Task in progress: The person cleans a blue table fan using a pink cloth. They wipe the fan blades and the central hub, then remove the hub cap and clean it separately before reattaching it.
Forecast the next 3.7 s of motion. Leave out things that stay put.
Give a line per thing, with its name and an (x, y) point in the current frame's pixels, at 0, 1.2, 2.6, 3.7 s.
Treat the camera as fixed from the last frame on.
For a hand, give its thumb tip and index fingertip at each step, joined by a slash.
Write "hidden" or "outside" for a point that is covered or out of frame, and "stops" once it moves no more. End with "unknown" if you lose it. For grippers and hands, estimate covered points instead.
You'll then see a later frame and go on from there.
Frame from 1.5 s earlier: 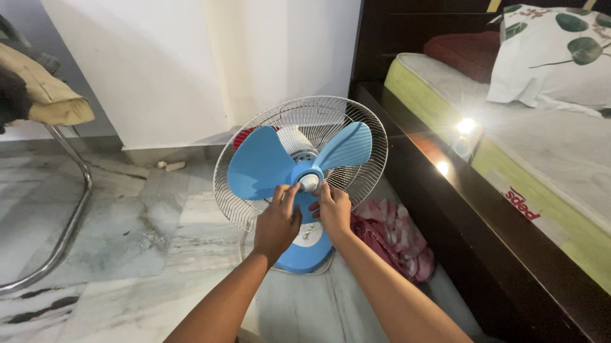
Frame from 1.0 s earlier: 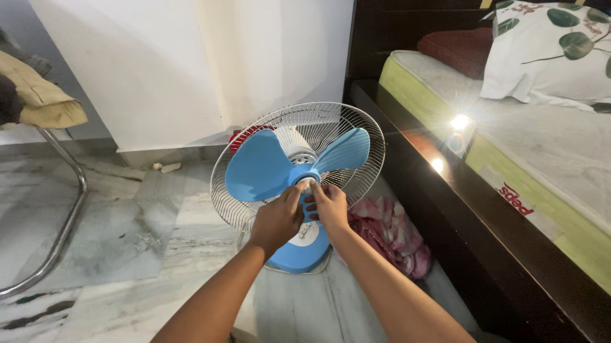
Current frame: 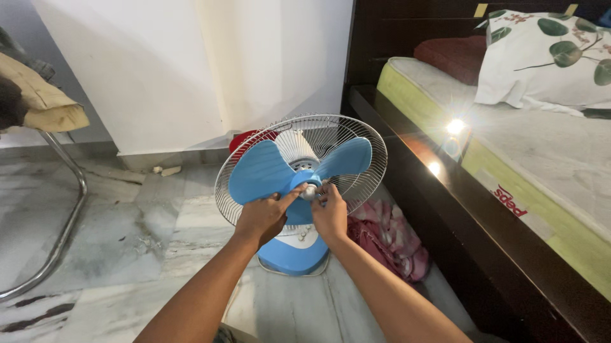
blue table fan: (303, 183) (302, 189) (302, 191) (302, 196)
white hub cap: (309, 191) (306, 197) (306, 198) (304, 205)
dark pink cloth: (370, 243) (370, 243) (370, 243) (353, 240)
left hand: (281, 212)/(303, 185) (302, 235)/(314, 200) (307, 219)/(302, 211) (311, 206)/(311, 223)
right hand: (316, 201)/(318, 193) (321, 206)/(313, 203) (325, 201)/(318, 201) (354, 268)/(367, 235)

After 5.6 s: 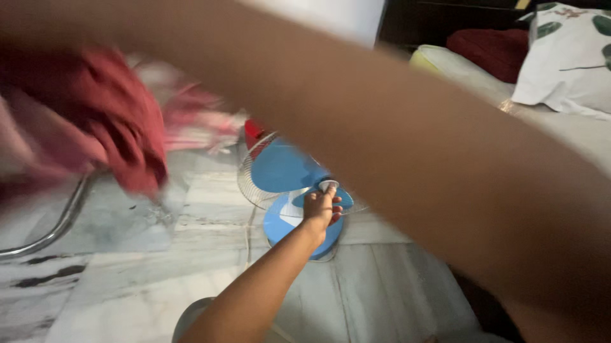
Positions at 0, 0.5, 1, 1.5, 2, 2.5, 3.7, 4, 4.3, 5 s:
blue table fan: (305, 183) (283, 210) (317, 176) (332, 186) stops
white hub cap: (327, 187) (325, 187) (322, 187) (353, 286) hidden hidden (468, 126) (427, 99) (408, 100) (359, 101)
dark pink cloth: hidden (107, 173) (364, 111) (403, 262) (384, 299) (384, 296) (424, 212) (428, 219) (436, 207) (346, 255)
pink and white checked cloth: hidden (36, 232) (225, 282) stops
left hand: (333, 186)/(334, 195) (332, 190)/(331, 197) (331, 187)/(323, 191) (326, 206)/(325, 218) outside/(372, 310) outside/(350, 328) (441, 146)/(461, 93) (413, 122)/(419, 77) (402, 89)/(393, 99) (380, 129)/(352, 90)

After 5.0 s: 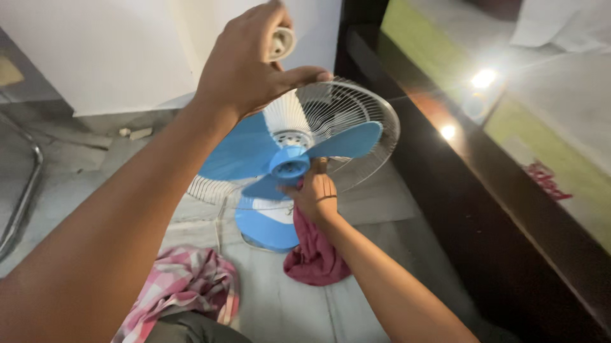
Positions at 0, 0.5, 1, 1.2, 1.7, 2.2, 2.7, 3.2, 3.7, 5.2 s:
blue table fan: (289, 164) (286, 134) (287, 141) stops
white hub cap: (279, 43) (288, 51) (296, 58) (330, 136) (341, 199) (346, 186) (342, 179) (329, 186) (319, 191) (330, 188)
dark pink cloth: (315, 248) (310, 223) (313, 230) (319, 232) (349, 249) (347, 241) (347, 237) (335, 231) stops
left hand: (331, 86)/(284, 32) (297, 89)/(285, 56) (308, 75)/(305, 54) (324, 141)/(336, 124) (329, 194)/(337, 187) (337, 183)/(341, 179) (329, 178)/(335, 172) (319, 192)/(321, 183) (312, 199)/(310, 188) (324, 198)/(324, 182)
right hand: (280, 186)/(307, 164) (274, 157)/(299, 135) (297, 168)/(318, 145) (331, 180)/(332, 180) (380, 215)/(373, 217) (371, 202)/(360, 205) (376, 198)/(377, 204) (337, 197)/(335, 196) (347, 200)/(350, 198) (347, 206)/(346, 198)

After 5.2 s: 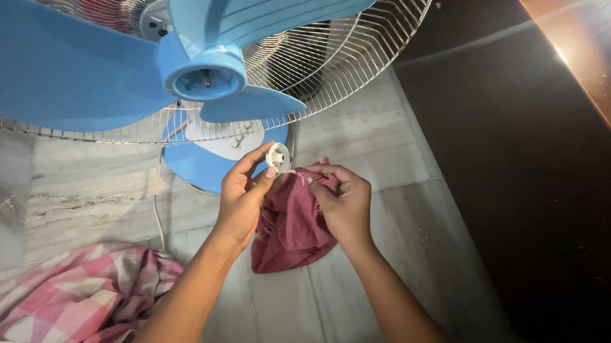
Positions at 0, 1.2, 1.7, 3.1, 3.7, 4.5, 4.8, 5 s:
white hub cap: (278, 158) (277, 160) (294, 172) (281, 164) (283, 172) (277, 163) (284, 164) (286, 168)
left hand: (275, 170)/(275, 144) (274, 170)/(274, 145) (294, 185)/(298, 158) (270, 171)/(279, 155) (285, 180)/(284, 161) (283, 176)/(279, 156) (282, 175)/(283, 153) (288, 180)/(290, 159)
right hand: (310, 180)/(308, 168) (338, 162)/(333, 172) (316, 174)/(318, 161) (313, 180)/(322, 160) (300, 191)/(302, 192) (306, 186)/(308, 183) (325, 177)/(326, 173) (308, 185)/(304, 183)

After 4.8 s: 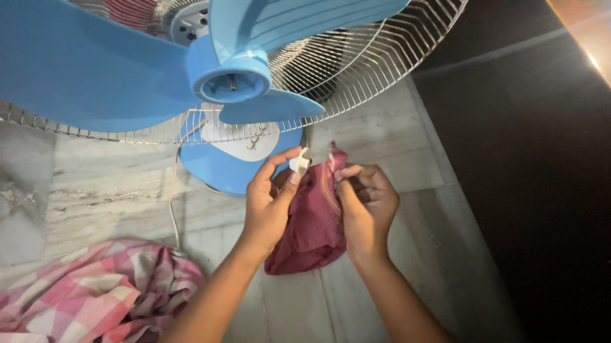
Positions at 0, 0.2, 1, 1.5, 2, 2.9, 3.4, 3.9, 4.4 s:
white hub cap: (300, 164) (301, 168) (310, 176) (313, 181) (309, 178) (301, 171) (305, 179) (313, 185) (329, 194)
dark pink cloth: (309, 219) (305, 228) (313, 232) (314, 233) (308, 233) (308, 234) (312, 240) (317, 239) (324, 240)
left hand: (297, 175)/(298, 153) (303, 181)/(305, 159) (316, 191)/(304, 156) (308, 194)/(308, 164) (312, 197)/(299, 164) (314, 186)/(292, 167) (305, 185)/(309, 179) (316, 194)/(317, 190) (327, 203)/(327, 199)
right hand: (341, 178)/(342, 174) (323, 186)/(320, 184) (335, 185)/(333, 167) (326, 179)/(318, 169) (314, 196)/(306, 185) (316, 190)/(319, 168) (319, 193)/(315, 171) (320, 182)/(320, 182) (337, 167)/(341, 186)

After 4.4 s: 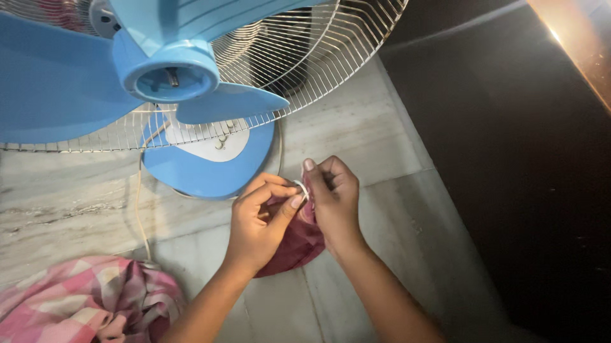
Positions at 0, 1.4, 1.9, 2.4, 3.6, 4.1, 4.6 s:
white hub cap: (300, 191) (253, 166) (287, 184) (270, 168) (289, 186) (274, 175) (272, 173)
dark pink cloth: (296, 238) (273, 238) (281, 235) (269, 238) (283, 238) (272, 239) (275, 239)
left hand: (298, 199)/(298, 195) (247, 172)/(254, 166) (274, 192)/(281, 175) (261, 178)/(264, 164) (274, 195)/(280, 179) (275, 185)/(275, 176) (264, 178)/(269, 172)
right hand: (308, 161)/(313, 181) (293, 180)/(288, 171) (304, 171)/(295, 167) (275, 195)/(268, 185) (304, 174)/(297, 171) (281, 190)/(278, 181) (287, 189)/(284, 180)

